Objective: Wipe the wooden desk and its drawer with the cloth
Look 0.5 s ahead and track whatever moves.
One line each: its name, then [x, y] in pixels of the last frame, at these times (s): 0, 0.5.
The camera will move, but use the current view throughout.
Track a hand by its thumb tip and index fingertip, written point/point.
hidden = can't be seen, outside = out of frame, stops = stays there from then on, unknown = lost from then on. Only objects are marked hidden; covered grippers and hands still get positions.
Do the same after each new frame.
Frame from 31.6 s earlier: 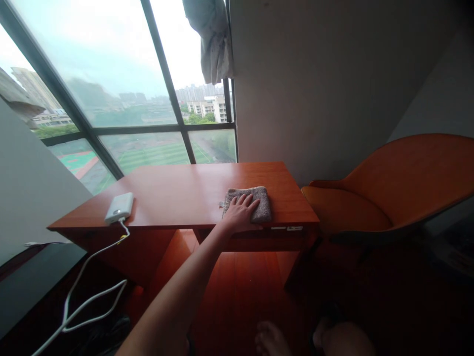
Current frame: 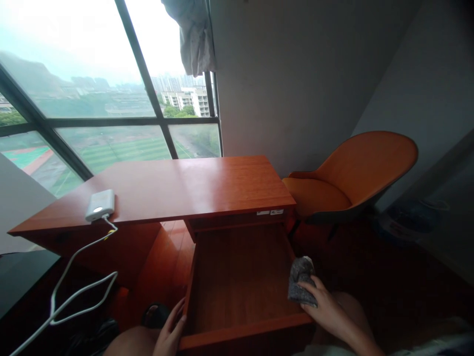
gray cleaning cloth: [301, 280] [282, 236]
right hand: [305, 303]/[297, 283] [281, 247]/[278, 233]

